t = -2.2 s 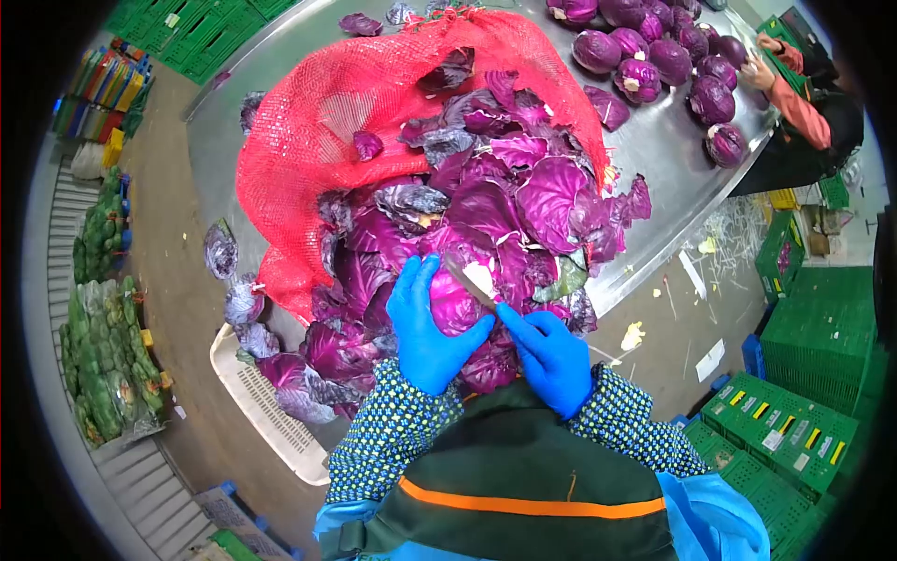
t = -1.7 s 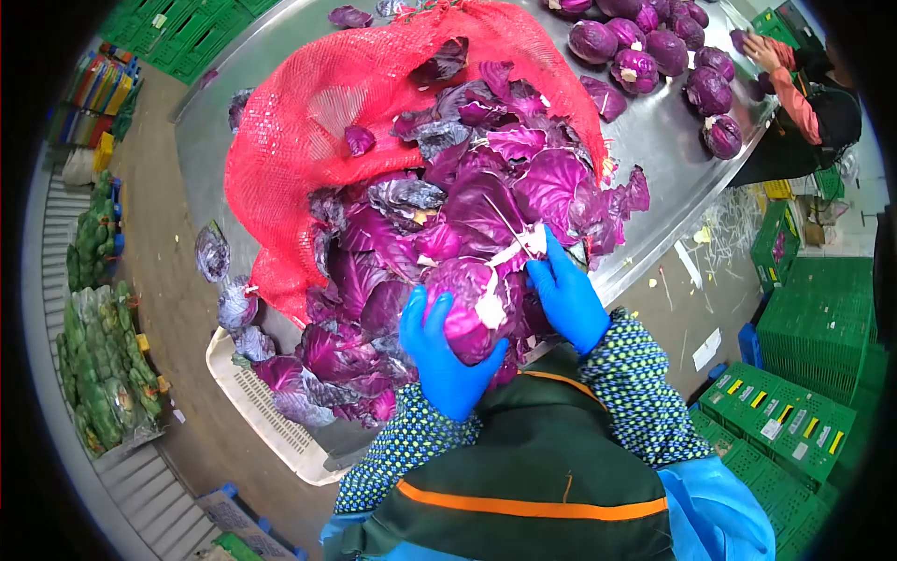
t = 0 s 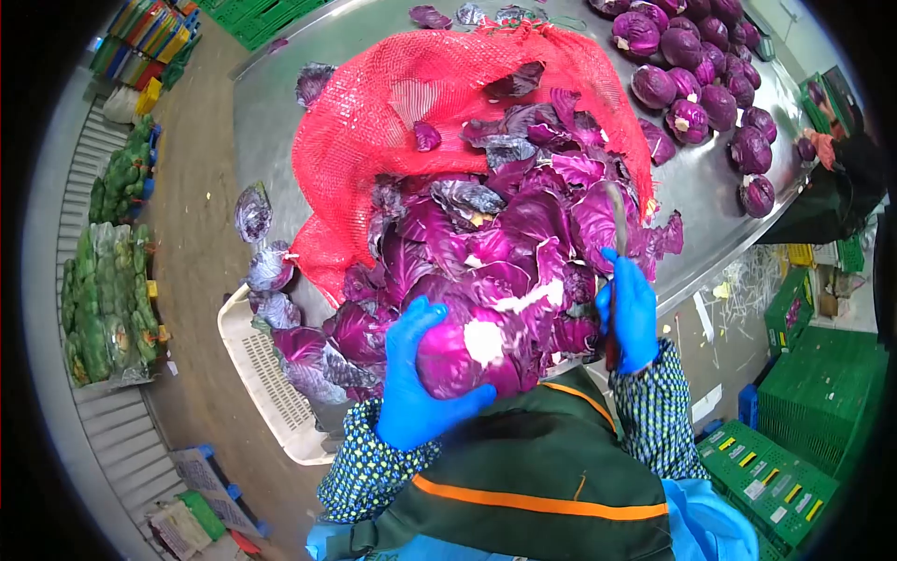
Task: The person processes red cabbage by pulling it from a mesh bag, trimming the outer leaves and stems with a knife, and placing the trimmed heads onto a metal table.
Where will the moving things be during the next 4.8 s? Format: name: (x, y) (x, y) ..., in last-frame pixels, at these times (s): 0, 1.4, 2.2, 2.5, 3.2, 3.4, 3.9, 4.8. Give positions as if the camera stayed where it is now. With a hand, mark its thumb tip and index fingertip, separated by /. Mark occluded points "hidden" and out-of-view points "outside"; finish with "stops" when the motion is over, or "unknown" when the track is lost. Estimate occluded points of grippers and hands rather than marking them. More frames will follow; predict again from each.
knife with red handle: (615, 273) (507, 238) (616, 173) (648, 203) (724, 231) (757, 177) (608, 78) (574, 248)
large red cabbage: (467, 351) (440, 317) (381, 275) (429, 278) (717, 190) (753, 147) (731, 95) (731, 95)
red cabbage: hidden hidden hidden hidden hidden hidden (472, 81) (444, 240)
red mesh bag: (421, 112) (421, 112) (421, 112) (421, 112) (421, 112) (421, 112) (464, 119) (424, 96)
left hand: (488, 392)/(440, 313) (478, 383)/(375, 287) (358, 285)/(429, 256) (441, 261)/(513, 248) (636, 182)/(619, 156) (517, 111)/(496, 104) (502, 83)/(486, 68) (458, 278)/(442, 203)
right hand: (598, 277)/(586, 270) (499, 336)/(492, 264) (574, 201)/(563, 164) (604, 277)/(591, 195) (756, 196)/(738, 179) (779, 159)/(766, 148) (610, 76)/(590, 78) (563, 272)/(560, 232)

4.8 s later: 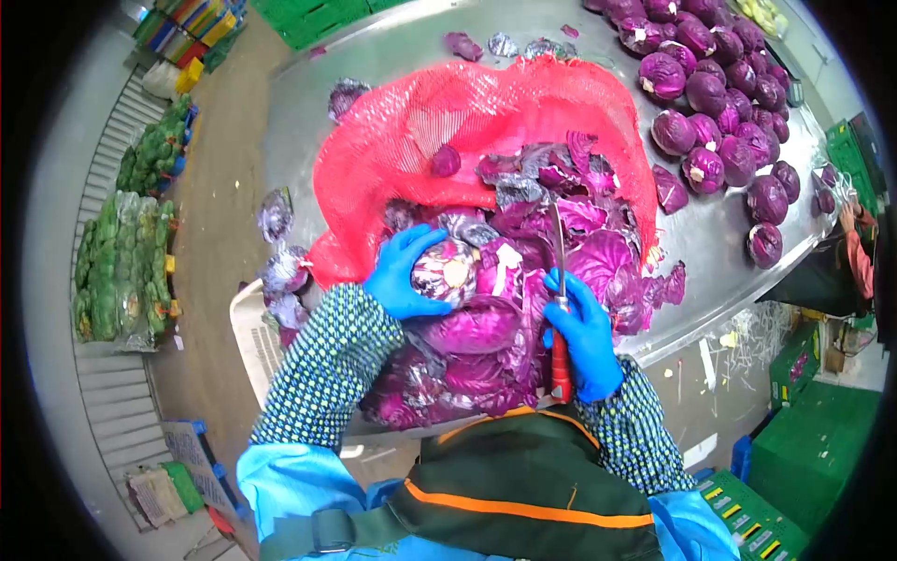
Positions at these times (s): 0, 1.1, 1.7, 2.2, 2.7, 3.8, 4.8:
knife with red handle: (561, 295) (522, 319) (513, 300) (560, 295) (567, 314) (579, 301) (558, 300)
red cabbage: (443, 272) (461, 285) (475, 282) (499, 311) (511, 315) (536, 322) (510, 325)
left hand: (451, 308)/(445, 237) (482, 317)/(427, 248) (496, 314)/(444, 245) (479, 347)/(476, 291) (511, 349)/(496, 281) (547, 346)/(520, 283) (516, 361)/(488, 300)
right hand: (546, 316)/(550, 278) (518, 347)/(529, 301) (505, 323)/(519, 317) (529, 326)/(549, 280) (552, 322)/(564, 297) (582, 314)/(590, 290) (563, 330)/(562, 293)

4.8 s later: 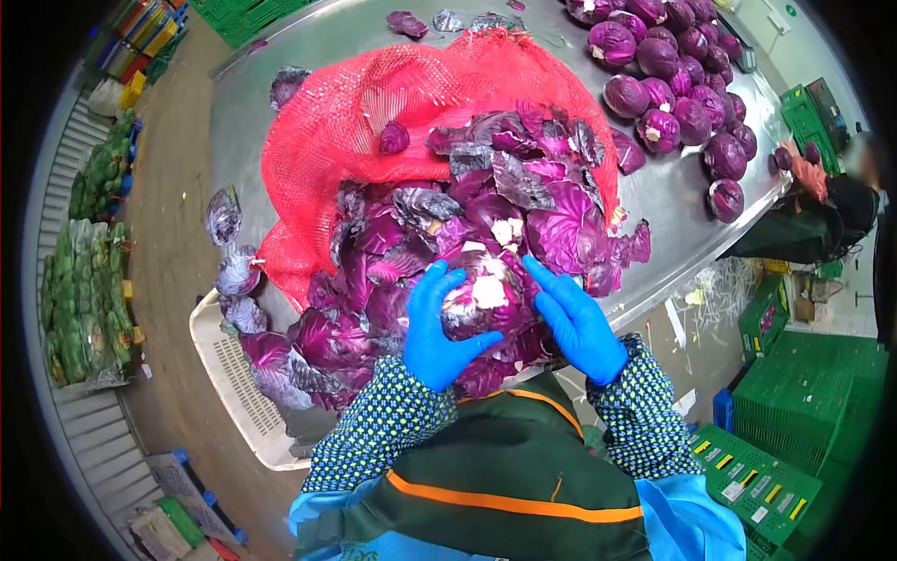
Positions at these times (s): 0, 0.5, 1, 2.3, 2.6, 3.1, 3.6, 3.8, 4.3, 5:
knife with red handle: (530, 264) (502, 258) (547, 246) (565, 255) (523, 257) (475, 304) (501, 273) (522, 252) (555, 254) (536, 278)
red cabbage: (481, 296) (481, 307) (435, 316) (439, 315) (449, 318) (453, 313) (460, 336) (431, 351) (375, 322) (437, 335)
left hand: (492, 334)/(455, 271) (489, 354)/(460, 294) (460, 375)/(418, 340) (466, 350)/(412, 285) (469, 355)/(427, 282) (480, 342)/(422, 278) (481, 366)/(431, 304) (457, 396)/(396, 317) (367, 357)/(357, 296) (454, 372)/(418, 300)
right hand: (538, 294)/(533, 256) (503, 273)/(501, 241) (509, 285)/(516, 238) (537, 287)/(553, 243) (506, 267)/(509, 237) (510, 340)/(490, 311) (495, 294)/(508, 261) (495, 269)/(498, 259) (537, 238)/(526, 246) (515, 302)/(518, 267)

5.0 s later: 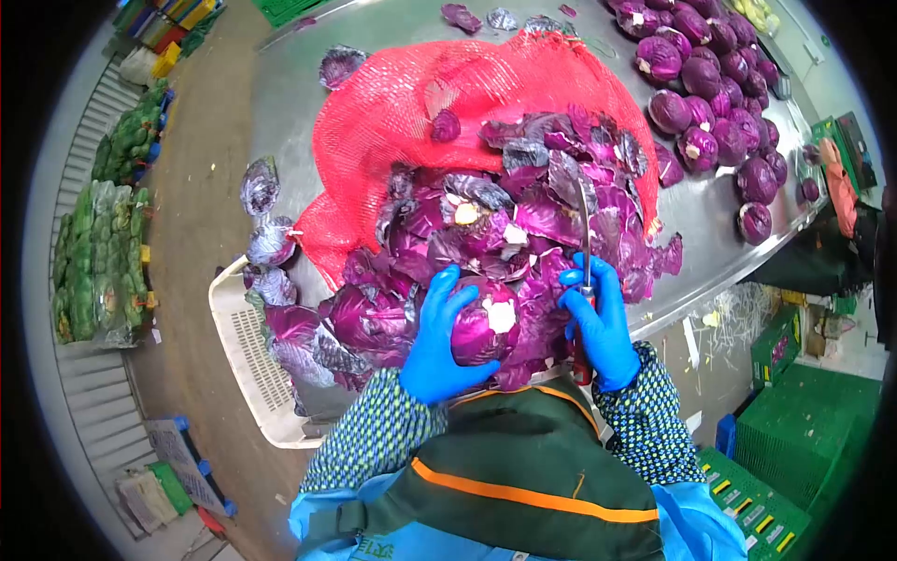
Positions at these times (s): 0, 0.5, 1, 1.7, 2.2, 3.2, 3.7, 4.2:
knife with red handle: (586, 273) (502, 306) (538, 268) (581, 256) (563, 253) (537, 245) (587, 187) (600, 181)
red cabbage: (482, 321) (485, 317) (474, 336) (464, 308) (449, 302) (440, 280) (408, 316) (372, 301)
left hand: (493, 360)/(469, 284) (507, 344)/(455, 283) (486, 375)/(446, 301) (503, 373)/(453, 292) (486, 357)/(414, 289) (360, 309)/(394, 257) (406, 332)/(387, 259) (377, 302)/(420, 275)
right hand: (563, 295)/(568, 261) (536, 344)/(518, 314) (520, 278)/(528, 266) (547, 269)/(556, 236) (526, 295)/(527, 260) (517, 297)/(534, 205) (554, 220)/(557, 184) (555, 223)/(558, 186)

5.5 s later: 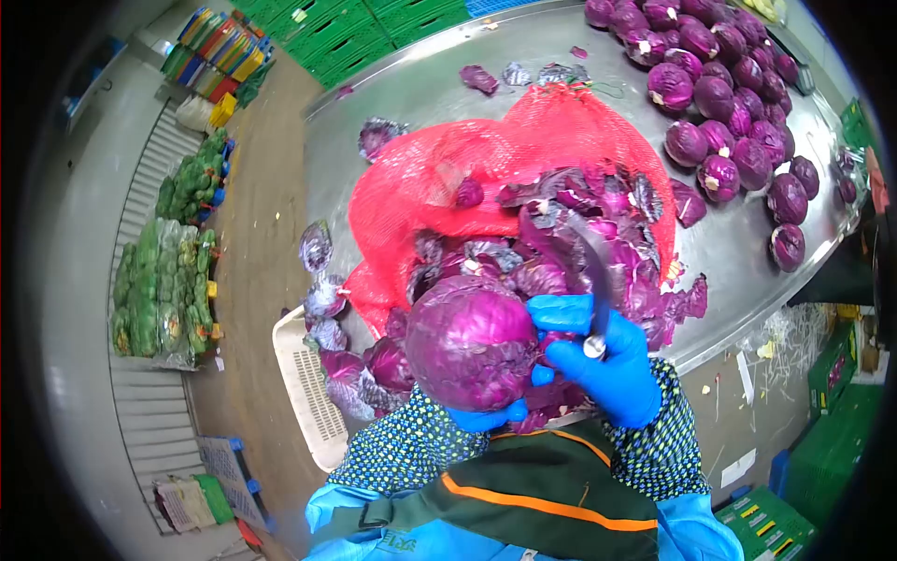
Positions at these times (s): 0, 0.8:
knife with red handle: (596, 309) (749, 286)
red cabbage: (471, 344) (755, 220)
left hand: (482, 357)/(506, 327) (761, 312)/(742, 249)
right hand: (548, 347)/(542, 310) (786, 224)/(758, 201)

